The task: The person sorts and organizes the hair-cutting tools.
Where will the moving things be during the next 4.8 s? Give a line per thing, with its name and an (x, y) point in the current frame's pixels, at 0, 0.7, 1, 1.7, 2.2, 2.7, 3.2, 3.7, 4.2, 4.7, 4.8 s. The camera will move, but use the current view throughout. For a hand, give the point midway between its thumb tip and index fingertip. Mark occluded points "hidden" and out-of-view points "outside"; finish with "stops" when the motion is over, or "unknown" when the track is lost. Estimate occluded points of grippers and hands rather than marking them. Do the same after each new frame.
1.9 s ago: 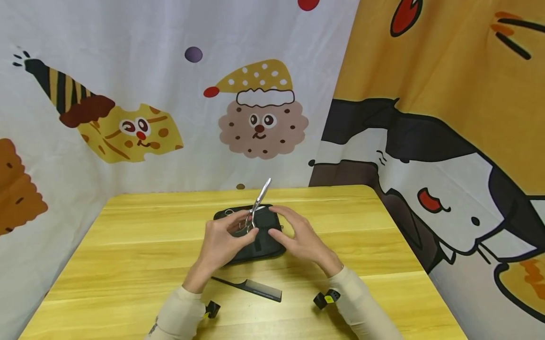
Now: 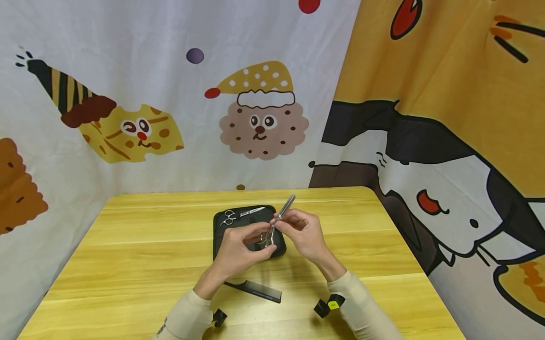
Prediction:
silver thinning scissors: (278, 220) (279, 218) (280, 217) (277, 226) (275, 239) (275, 249) (274, 251) (274, 249) stops
left hand: (275, 238) (271, 230) (262, 222) (255, 217) (260, 221) (268, 231) (268, 236) (266, 239) stops
right hand: (276, 223) (279, 221) (280, 220) (275, 228) (272, 238) (270, 246) (270, 249) (271, 249) (272, 249) stops

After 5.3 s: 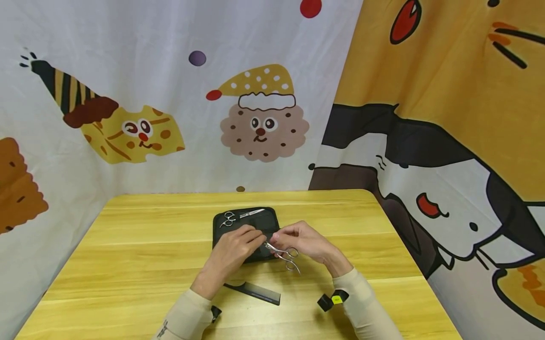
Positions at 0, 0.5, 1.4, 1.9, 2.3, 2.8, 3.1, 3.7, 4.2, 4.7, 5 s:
silver thinning scissors: (270, 246) (264, 244) (256, 234) (254, 233) (254, 234) (255, 235) (255, 235) (256, 234) (263, 230) (266, 228) (268, 226)
left hand: (262, 240) (256, 239) (244, 232) (243, 232) (243, 233) (244, 234) (243, 235) (244, 235) (253, 232) (246, 233) (241, 236)
right hand: (273, 242) (274, 228) (267, 233) (264, 236) (267, 235) (269, 234) (269, 234) (270, 232) (274, 230) (277, 227) (279, 227)

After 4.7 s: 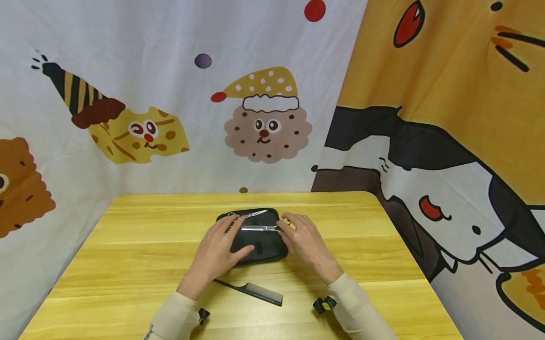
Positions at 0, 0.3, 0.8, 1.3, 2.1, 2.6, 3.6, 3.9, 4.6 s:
silver thinning scissors: (269, 229) (271, 227) (273, 227) (276, 225) (286, 227) (289, 231) (280, 226) (277, 224) (267, 223)
left hand: (249, 233) (244, 237) (236, 238) (233, 245) (229, 250) unknown
right hand: (280, 228) (281, 227) (284, 227) (287, 225) (296, 229) (299, 232) (289, 227) (285, 224) (278, 223)

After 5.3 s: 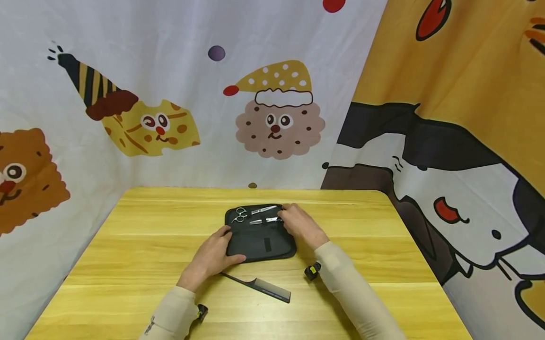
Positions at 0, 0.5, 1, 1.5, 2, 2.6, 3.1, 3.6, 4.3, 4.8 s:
silver thinning scissors: (271, 220) (268, 221) (265, 222) (259, 223) stops
right hand: (283, 219) (279, 218) (276, 219) (268, 222) (267, 223) (266, 222) (273, 225) (276, 235) (286, 241) (294, 239)

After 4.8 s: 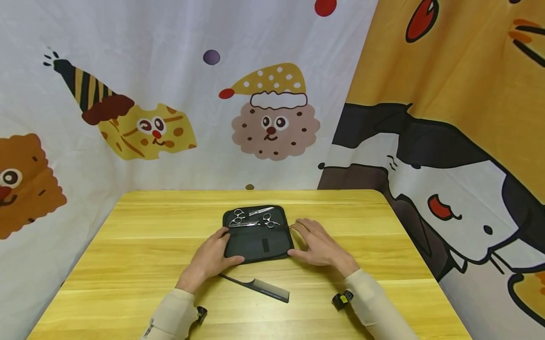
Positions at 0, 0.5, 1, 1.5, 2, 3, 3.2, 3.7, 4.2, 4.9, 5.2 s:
black tail comb: (259, 287) (259, 287) (259, 287) (259, 287) (258, 287) (259, 283) (260, 283) (273, 269) (275, 238) (270, 223) (271, 222)
right hand: (292, 239) (296, 246) (283, 264) (270, 290) (271, 300) (278, 288) (279, 287) (292, 272) (293, 246) (286, 232) (288, 231)

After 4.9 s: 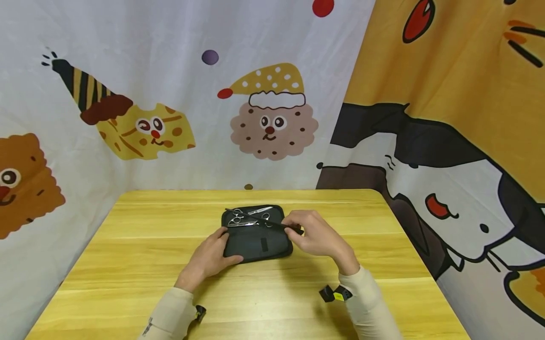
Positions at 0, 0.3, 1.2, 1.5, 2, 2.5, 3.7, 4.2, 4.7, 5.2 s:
black tail comb: (268, 222) (269, 221) (277, 214) (277, 215) (270, 223) (266, 228) (265, 232) stops
left hand: (235, 246) (236, 247) (234, 217) (238, 214) (253, 223) (251, 229) (242, 232) (240, 233) (238, 233) (235, 234)

